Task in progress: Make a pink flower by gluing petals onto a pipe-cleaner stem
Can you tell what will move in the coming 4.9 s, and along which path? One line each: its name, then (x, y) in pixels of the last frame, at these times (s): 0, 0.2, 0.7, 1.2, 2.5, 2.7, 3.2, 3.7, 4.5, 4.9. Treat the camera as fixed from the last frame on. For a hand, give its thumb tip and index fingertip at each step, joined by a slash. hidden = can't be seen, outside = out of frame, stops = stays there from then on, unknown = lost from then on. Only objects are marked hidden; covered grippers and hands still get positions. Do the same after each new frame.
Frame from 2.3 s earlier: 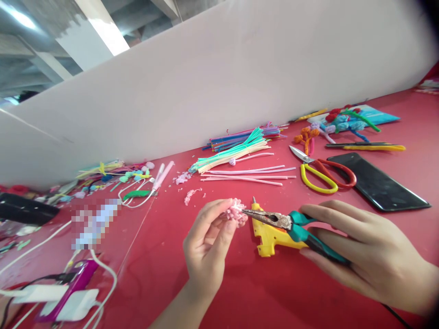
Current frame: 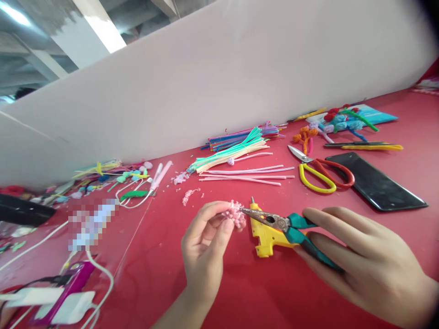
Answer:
left hand: (228, 222)/(226, 209) (230, 222)/(230, 210) (223, 214)/(222, 200) (235, 217)/(231, 202) (235, 216)/(231, 202) (235, 217)/(232, 202) (237, 220)/(233, 204) (235, 220)/(235, 208) (227, 215)/(231, 203) (230, 215)/(232, 205)
right hand: (309, 245)/(309, 250) (313, 245)/(308, 246) (309, 244)/(306, 242) (306, 245)/(306, 244) (307, 244)/(309, 245) (306, 243)/(309, 245) (306, 243)/(309, 248) (320, 242)/(307, 242) (306, 244)/(307, 244) (305, 244)/(308, 246)

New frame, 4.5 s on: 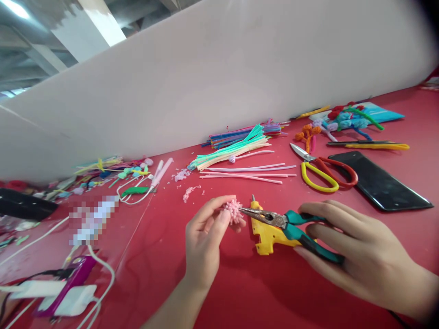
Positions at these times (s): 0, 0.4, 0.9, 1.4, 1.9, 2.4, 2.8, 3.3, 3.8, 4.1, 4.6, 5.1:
pink pipe-cleaner flower: (234, 212) (234, 210) (234, 211) (236, 216) (232, 208) (230, 203) (237, 209) (236, 210) (237, 211) (237, 211) (238, 213) (235, 206)
left hand: (228, 212)/(232, 200) (231, 212)/(234, 202) (232, 213)/(235, 203) (233, 213)/(237, 208) (234, 210)/(232, 200) (229, 208)/(222, 197) (233, 208)/(233, 196) (232, 210)/(234, 198) (233, 209)/(236, 198) (233, 210)/(236, 199) (239, 215)/(239, 204) (233, 207)/(232, 197)

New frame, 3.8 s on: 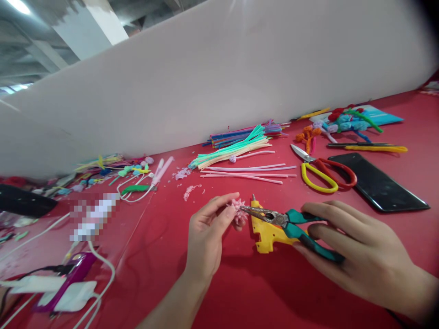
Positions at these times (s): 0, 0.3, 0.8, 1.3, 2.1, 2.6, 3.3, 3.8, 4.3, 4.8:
pink pipe-cleaner flower: (238, 209) (238, 209) (240, 211) (236, 204) (238, 206) (239, 207) (238, 210) (233, 201) (238, 203) (238, 205)
left hand: (234, 207)/(237, 197) (234, 208)/(237, 198) (240, 212)/(240, 202) (234, 205)/(233, 196) (236, 208)/(237, 195) (238, 208)/(238, 198) (242, 213)/(239, 203) (237, 206)/(228, 193) (236, 209)/(234, 193) (234, 209)/(237, 195)
right hand: (306, 239)/(310, 241) (306, 239)/(308, 241) (309, 238)/(312, 242) (303, 235)/(308, 234) (304, 237)/(307, 237) (301, 234)/(304, 235) (315, 238)/(305, 238) (302, 234)/(308, 232) (304, 232)/(309, 235) (303, 235)/(308, 237)

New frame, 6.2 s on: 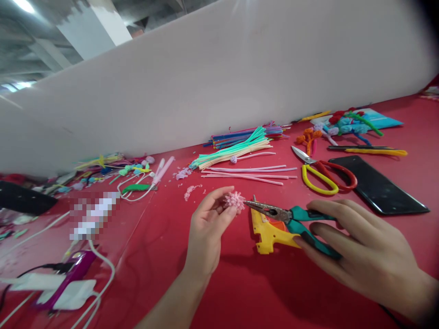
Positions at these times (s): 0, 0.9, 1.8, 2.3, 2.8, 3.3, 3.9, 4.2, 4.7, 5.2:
pink pipe-cleaner flower: (235, 202) (236, 207) (237, 209) (238, 211) (238, 204) (238, 205) (238, 209) (237, 209) (237, 202) (237, 204)
left hand: (236, 207)/(232, 192) (235, 211)/(236, 195) (235, 210)/(237, 198) (235, 210)/(238, 200) (236, 212)/(235, 195) (239, 213)/(238, 197) (239, 213)/(241, 201) (237, 213)/(238, 201) (239, 210)/(230, 202) (240, 213)/(232, 204)

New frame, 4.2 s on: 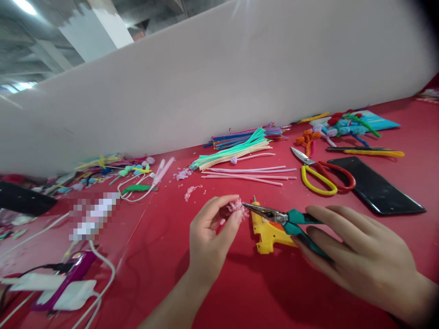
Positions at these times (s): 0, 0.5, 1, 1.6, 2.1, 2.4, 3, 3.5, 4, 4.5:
left hand: (238, 213)/(238, 201) (240, 210)/(230, 202) (241, 213)/(233, 204) (240, 210)/(233, 206) (237, 206)/(231, 196) (239, 208)/(232, 198) (241, 210)/(233, 201) (242, 210)/(234, 200) stops

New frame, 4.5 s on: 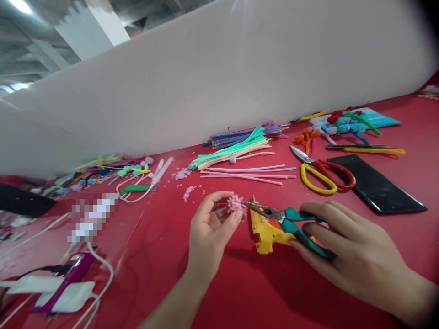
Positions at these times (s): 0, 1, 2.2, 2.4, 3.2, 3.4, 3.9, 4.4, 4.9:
pink pipe-cleaner flower: (235, 204) (238, 212) (235, 206) (236, 208) (233, 202) (235, 203) stops
left hand: (241, 210)/(232, 197) (239, 210)/(235, 205) (239, 210)/(236, 198) (239, 211)/(237, 202) (233, 206)/(230, 196) (236, 207)/(231, 198) (240, 208)/(231, 200) (239, 210)/(231, 201) (240, 210)/(233, 207)

